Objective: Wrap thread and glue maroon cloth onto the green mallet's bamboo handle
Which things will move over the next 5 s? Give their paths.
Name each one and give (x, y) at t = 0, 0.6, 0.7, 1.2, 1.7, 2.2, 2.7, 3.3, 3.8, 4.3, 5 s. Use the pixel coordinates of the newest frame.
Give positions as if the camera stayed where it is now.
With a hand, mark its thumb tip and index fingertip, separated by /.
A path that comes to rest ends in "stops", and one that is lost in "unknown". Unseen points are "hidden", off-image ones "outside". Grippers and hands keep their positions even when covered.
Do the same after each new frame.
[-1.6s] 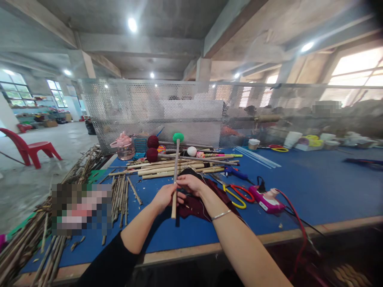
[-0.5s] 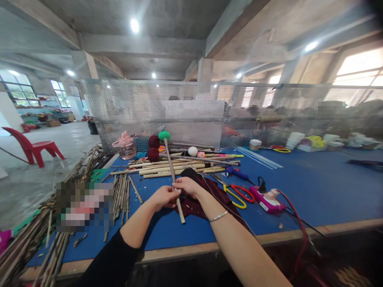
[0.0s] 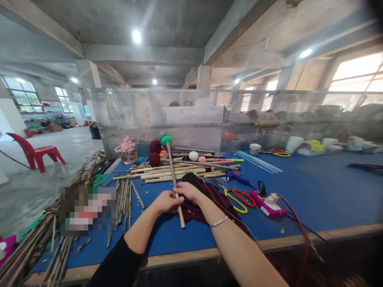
thin grey thread: (213, 199) (207, 189) (208, 187) (207, 186) (208, 186) (207, 186) (207, 186) (208, 186) (208, 186) (202, 206) (206, 204)
left hand: (185, 199)/(178, 202) (183, 196)/(175, 199) (184, 196)/(176, 199) (182, 194)/(177, 195) (185, 195)/(180, 198) (184, 198)/(182, 198) (185, 194)/(182, 196) (185, 196)/(179, 198) (179, 194)/(178, 195) (171, 185)/(174, 187) (169, 184)/(172, 186)
right hand: (172, 190)/(176, 192) (171, 189)/(175, 191) (171, 189)/(176, 192) (173, 188)/(176, 189) (174, 187)/(175, 190) (173, 189)/(175, 192) (175, 188)/(177, 191) (174, 188)/(176, 191) (173, 187)/(176, 189) (174, 185)/(175, 186) (186, 184)/(185, 182)

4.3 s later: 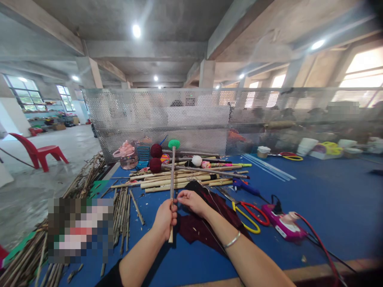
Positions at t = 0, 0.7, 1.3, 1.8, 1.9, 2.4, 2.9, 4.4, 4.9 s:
thin grey thread: (208, 226) (213, 224) (212, 228) (210, 230) (210, 230) (210, 229) (208, 230) (198, 228) (197, 227)
left hand: (173, 199)/(176, 202) (171, 198)/(174, 200) (176, 194)/(174, 203) (179, 198)/(176, 201) (180, 199)/(176, 201) stops
right hand: (176, 200)/(178, 200) (190, 198)/(189, 195) (182, 200)/(183, 202) (179, 198)/(176, 199) (178, 199)/(175, 200) (180, 201)/(179, 201) (180, 197)/(181, 200) (180, 195)/(181, 199) (180, 200)/(179, 198)

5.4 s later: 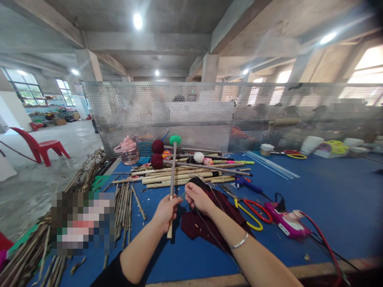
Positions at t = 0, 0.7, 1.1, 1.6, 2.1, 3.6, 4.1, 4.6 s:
thin grey thread: (202, 221) (219, 202) (218, 201) (199, 181) (214, 198) stops
left hand: (184, 198)/(176, 198) (175, 193)/(177, 197) (175, 191)/(174, 198) (174, 190)/(175, 194) (175, 189)/(176, 198) (180, 198)/(181, 202) (178, 192)/(178, 199) (181, 195)/(185, 203)
right hand: (184, 188)/(186, 192) (182, 187)/(183, 183) (178, 194)/(180, 197) (195, 180)/(198, 186) (176, 191)/(178, 190) (178, 199)/(179, 198) (176, 194)/(178, 192) (179, 194)/(182, 197)

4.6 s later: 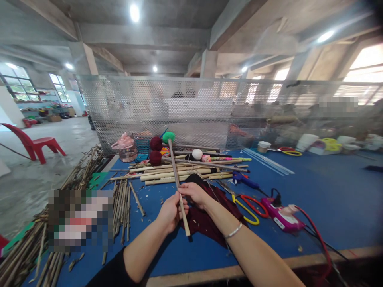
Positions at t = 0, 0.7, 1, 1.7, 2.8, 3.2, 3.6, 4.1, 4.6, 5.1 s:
left hand: (180, 192)/(184, 199) (189, 196)/(184, 201) (187, 197)/(186, 200) (192, 202)/(185, 204) (190, 206)/(183, 209) (191, 209)/(185, 210) (192, 211)/(184, 211) (190, 210)/(181, 210) stops
right hand: (177, 190)/(181, 193) (177, 192)/(182, 196) (181, 193)/(181, 195) (177, 194)/(182, 196) (179, 194)/(179, 195) (177, 199)/(179, 198) (175, 200)/(178, 200) (176, 199)/(179, 198) stops

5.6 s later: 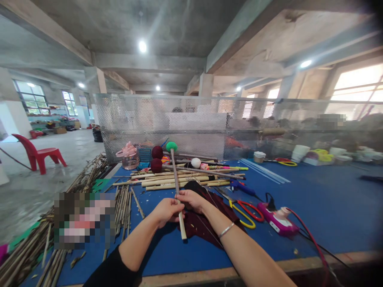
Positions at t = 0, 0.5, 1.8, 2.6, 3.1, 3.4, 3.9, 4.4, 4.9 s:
bamboo mallet with green head: (177, 186) (176, 185) (171, 181) stops
thin grey thread: (211, 199) (211, 199) (169, 274) outside outside outside (196, 261) (200, 242) (201, 253)
left hand: (188, 205)/(182, 209) (187, 207)/(180, 210) (176, 197)/(176, 203) (175, 198)/(176, 203) (175, 199)/(176, 204) (175, 199)/(176, 204) (175, 198)/(176, 203) (176, 197)/(177, 203) (177, 205)/(177, 203)
right hand: (176, 197)/(177, 200) (177, 198)/(178, 199) outside (210, 177)/(209, 181) (228, 181)/(225, 188) unknown

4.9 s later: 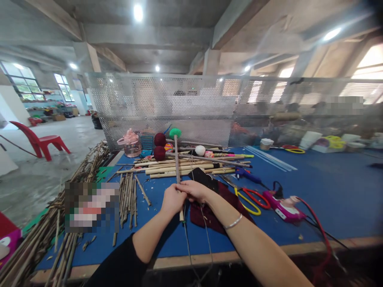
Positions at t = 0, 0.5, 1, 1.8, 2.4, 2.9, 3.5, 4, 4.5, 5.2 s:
bamboo mallet with green head: (178, 171) (178, 171) (179, 171) (179, 172) (179, 171) (179, 169) (186, 172) (185, 171) (181, 172) (181, 172)
left hand: (182, 193)/(183, 191) (184, 193)/(181, 193) (189, 191)/(184, 190) (185, 196)/(181, 194) (190, 190)/(184, 191) (187, 181)/(185, 187) (190, 189)/(184, 194) (194, 192)/(189, 195) stops
right hand: (175, 183)/(178, 191) (177, 187)/(181, 192) (184, 177)/(185, 182) (177, 188)/(182, 197) (187, 183)/(187, 178) (181, 181)/(182, 183) (186, 184)/(189, 186) (184, 183)/(190, 188) (180, 184)/(185, 188) (180, 185)/(184, 190)

